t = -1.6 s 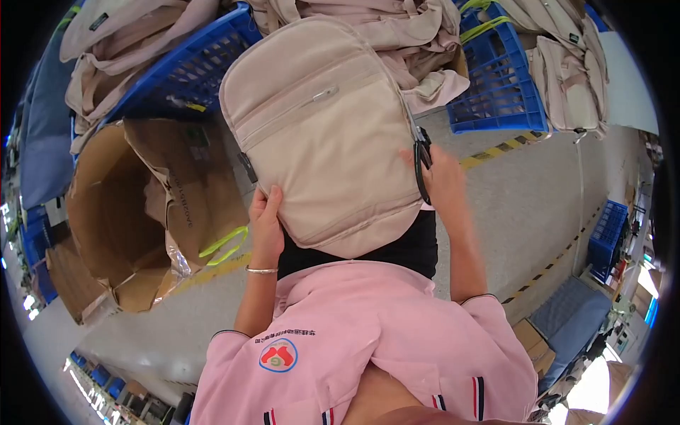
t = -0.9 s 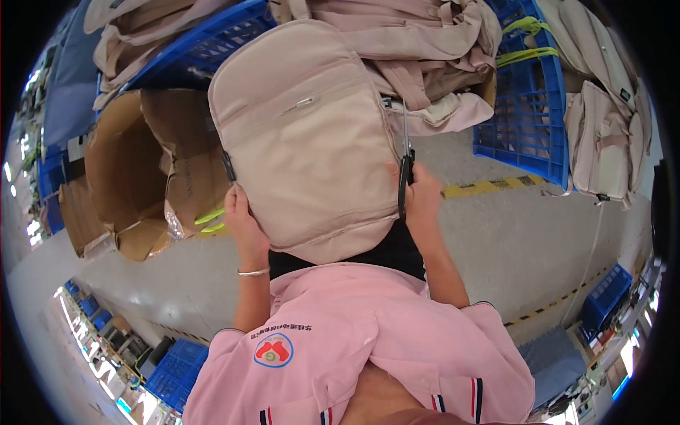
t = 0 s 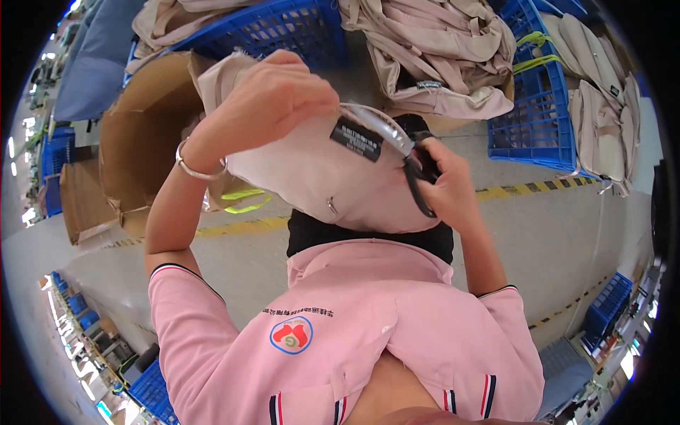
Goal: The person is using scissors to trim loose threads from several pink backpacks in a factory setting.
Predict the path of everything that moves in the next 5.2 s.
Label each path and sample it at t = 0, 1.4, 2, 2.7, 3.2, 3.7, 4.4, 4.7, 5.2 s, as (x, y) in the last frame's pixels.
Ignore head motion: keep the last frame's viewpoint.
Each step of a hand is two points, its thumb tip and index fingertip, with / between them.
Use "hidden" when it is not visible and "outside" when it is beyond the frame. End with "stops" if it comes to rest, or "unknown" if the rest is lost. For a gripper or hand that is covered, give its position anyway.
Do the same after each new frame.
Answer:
black-handled scissors: (410, 155) (425, 129) (426, 127) (459, 105) (458, 124) (432, 34) (460, 59) (495, 128) (590, 135)
pale pink backpack: (319, 159) (345, 155) (348, 153) (301, 110) (116, 157) (193, 141) stops
pale pink backpack: (436, 37) (436, 37) (436, 37) (436, 37) (436, 37) (436, 37) (411, 27) (409, 79) (414, 37)
left hand: (324, 106)/(322, 105) (321, 85)/(315, 87) (326, 85)/(326, 74) (224, 149)/(219, 136) (126, 179)/(130, 174) (380, 166)/(378, 173) (458, 228)/(469, 178) (389, 166)/(414, 113) (320, 90)/(297, 61)
right hand: (410, 173)/(416, 157) (421, 155)/(449, 138) (421, 148)/(441, 142) (439, 120)/(441, 132) (439, 126)/(443, 133) (429, 48)/(441, 45) (441, 74)/(448, 73) (466, 135)/(472, 134) (556, 117)/(558, 110)

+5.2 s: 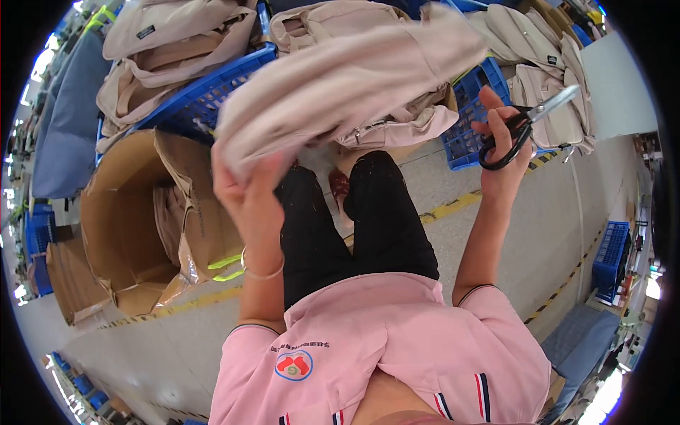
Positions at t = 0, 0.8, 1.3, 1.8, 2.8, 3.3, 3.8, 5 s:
black-handled scissors: (528, 116) (449, 160) (391, 196) (460, 170) (439, 197) (431, 168) (429, 167) (450, 89)
pale pink backpack: (345, 85) (378, 148) (367, 144) (383, 143) (403, 136) (400, 133) (395, 129) (373, 144)
left hand: (274, 156)/(249, 132) (328, 242)/(336, 249) (333, 180)/(327, 175) (330, 181)/(315, 172) (423, 143)/(416, 126) (427, 145)/(418, 129) (429, 148)/(421, 133) (330, 227)/(337, 227)
right hand: (491, 113)/(493, 106) (427, 168)/(437, 164) (405, 210)/(409, 189) (446, 174)/(447, 178) (423, 208)/(438, 202) (416, 185)/(440, 187) (419, 182)/(436, 188) (430, 93)/(439, 93)

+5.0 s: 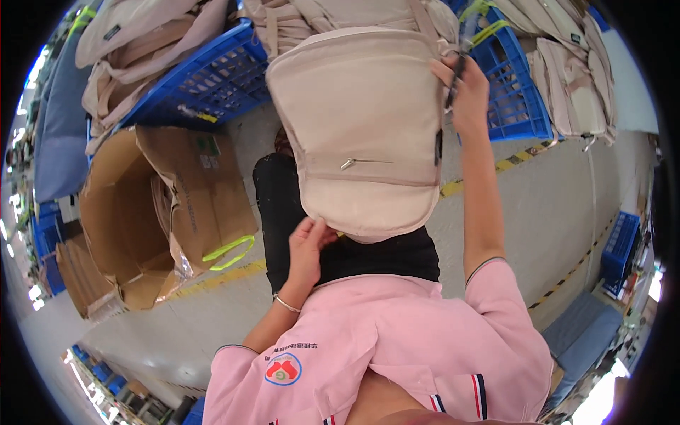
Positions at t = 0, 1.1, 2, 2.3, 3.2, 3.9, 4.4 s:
black-handled scissors: (460, 62) (465, 114) (454, 151) (446, 182) (432, 174) (431, 178) (437, 171)
pale pink backpack: (361, 133) (277, 198) (345, 185) (342, 184) (338, 183) stops
left hand: (321, 220)/(329, 219) (108, 211)/(115, 183) (368, 107)/(365, 102) (362, 102)/(355, 99) (361, 105)/(353, 106) (368, 115)/(363, 110) (369, 119)/(364, 114)
right hand: (434, 66)/(446, 67) (434, 109)/(456, 103) (421, 171)/(437, 162) (423, 205)/(457, 178) (416, 198)/(451, 186) (414, 200)/(448, 192) (417, 195)/(449, 186)

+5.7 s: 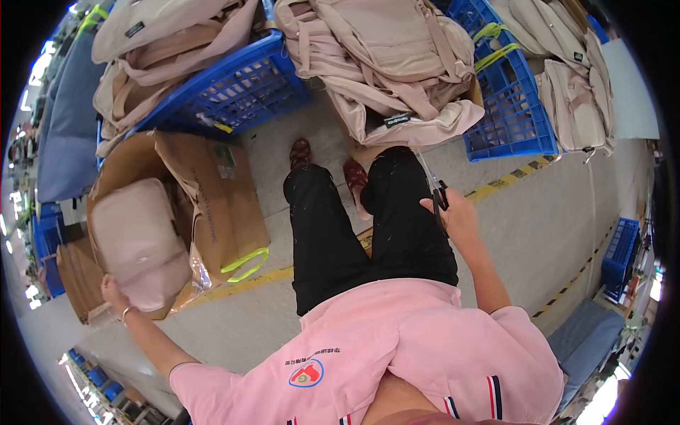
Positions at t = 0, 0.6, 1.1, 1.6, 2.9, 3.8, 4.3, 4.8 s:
black-handled scissors: (435, 187) (439, 198) (468, 201) (462, 135) (462, 158) (457, 157) (449, 162) (503, 161)
pale pink backpack: (140, 239) hidden hidden hidden (186, 223) stops
pale pink backpack: (382, 48) (384, 33) (400, 56) (366, 119) (373, 154) (388, 134) (391, 127) (410, 136)
left hand: (114, 272)/(111, 272) (354, 50)/(352, 58) (325, 67)/(322, 63) (318, 182)/(319, 175) (307, 197)/(308, 187) (392, 149)/(378, 116) (405, 153)/(403, 124) (412, 158)/(388, 127)
right hand: (423, 202)/(447, 207) (425, 208)/(446, 215) (453, 202)/(460, 210) (441, 143)/(449, 150) (445, 167)/(455, 170) (423, 175)/(433, 172) (422, 177)/(433, 174) (461, 179)/(476, 172)

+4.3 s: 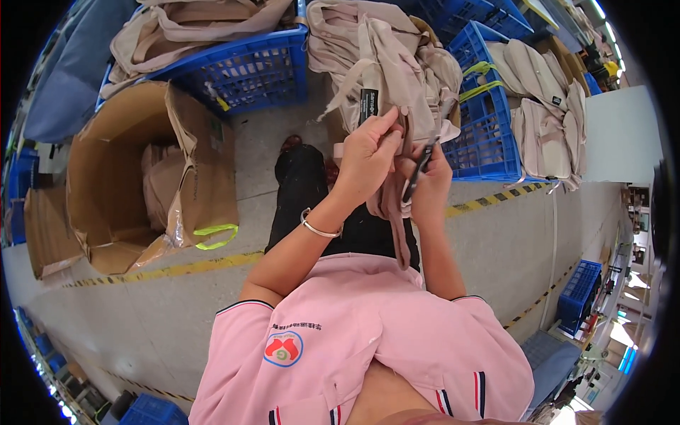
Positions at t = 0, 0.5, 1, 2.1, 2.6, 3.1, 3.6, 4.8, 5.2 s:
black-handled scissors: (428, 151) (472, 155) (490, 177) (528, 164) (523, 167) (523, 176) (505, 167) (470, 157) (466, 152)
pale pink backpack: (393, 112) (404, 122) (427, 124) (468, 112) (469, 117) (434, 136) (426, 150) (424, 159) (420, 151)
left hand: (398, 134)/(400, 114) (401, 141)/(387, 115) (441, 170)/(427, 139) (319, 169)/(317, 162) (327, 162)/(327, 157) (452, 66)/(469, 48) (426, 101)/(430, 87) (441, 123)/(443, 113) (442, 116)/(448, 108)
right hand: (405, 160)/(414, 158) (436, 165)/(449, 162) (462, 181)/(472, 177) (508, 163)/(515, 165) (504, 166)/(513, 172) (491, 188)/(505, 184) (479, 179)/(489, 171) (455, 180)/(485, 171) (456, 179)/(480, 171)

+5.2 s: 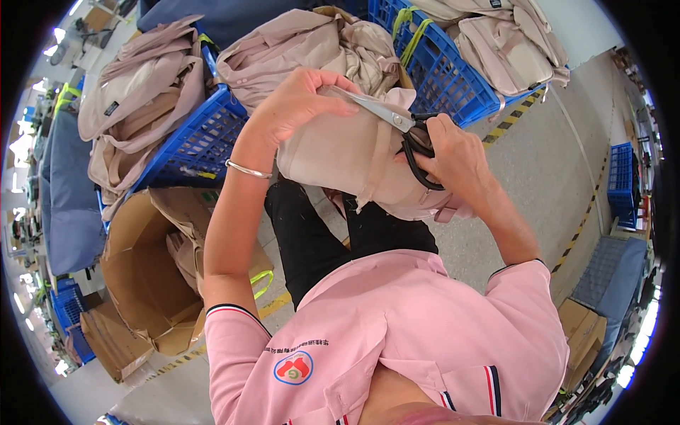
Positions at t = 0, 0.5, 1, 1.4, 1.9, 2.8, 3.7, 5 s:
black-handled scissors: (408, 125) (408, 133) (430, 171) (444, 137) (387, 69) (411, 73) (386, 59) (384, 66)
pale pink backpack: (356, 154) (363, 161) (361, 171) (360, 160) (320, 71) (221, 58) outside outside
left hand: (353, 112)/(358, 99) (363, 116)/(362, 110) (341, 121)/(337, 119) (320, 123)/(308, 98) (315, 157)/(311, 112) (194, 108)/(179, 99) outside outside
right hand: (413, 158)/(433, 136) (407, 160)/(428, 139) (420, 200)/(428, 179) (433, 171)/(438, 156) (373, 90)/(381, 70) (399, 85)/(407, 86) (381, 64)/(390, 59) (380, 71)/(388, 61)

